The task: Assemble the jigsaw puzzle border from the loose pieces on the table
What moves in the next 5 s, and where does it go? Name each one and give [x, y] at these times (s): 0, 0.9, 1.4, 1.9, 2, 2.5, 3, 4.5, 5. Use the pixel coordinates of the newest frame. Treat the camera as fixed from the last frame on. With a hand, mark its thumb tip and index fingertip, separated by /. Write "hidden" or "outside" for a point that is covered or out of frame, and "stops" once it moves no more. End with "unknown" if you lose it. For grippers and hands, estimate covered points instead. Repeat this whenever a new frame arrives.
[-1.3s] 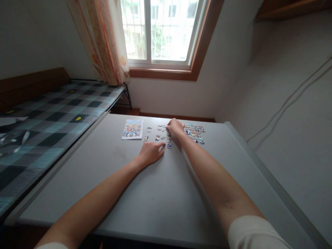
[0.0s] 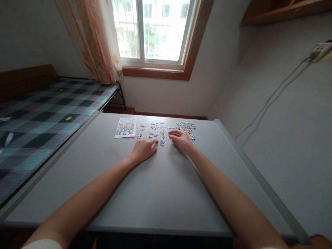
small jigsaw puzzle piece: [169, 134] [162, 141] stops
right hand: [168, 136]/[168, 133] [163, 143]/[161, 139] [162, 144]/[161, 141] [164, 142]/[162, 142] [164, 143]/[162, 143] [164, 145]/[163, 145] stops

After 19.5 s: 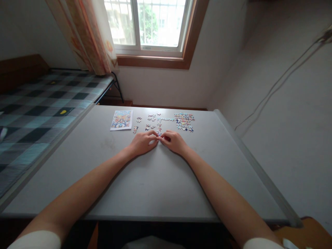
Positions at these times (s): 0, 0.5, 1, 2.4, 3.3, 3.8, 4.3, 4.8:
left hand: [157, 141]/[160, 140] [157, 141]/[160, 140] [157, 140]/[161, 138] [154, 137]/[150, 140] stops
right hand: [160, 139]/[161, 140] [161, 138]/[161, 141] [162, 136]/[161, 139] [162, 138]/[160, 139] [166, 136]/[165, 135] stops

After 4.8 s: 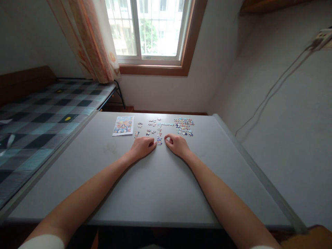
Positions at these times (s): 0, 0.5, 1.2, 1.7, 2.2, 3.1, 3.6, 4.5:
left hand: [156, 143]/[151, 148] [156, 143]/[151, 148] [156, 143]/[151, 148] [156, 143]/[151, 148] [156, 143]/[151, 148] [156, 143]/[151, 148] [154, 140]/[151, 140] [146, 135]/[146, 131]

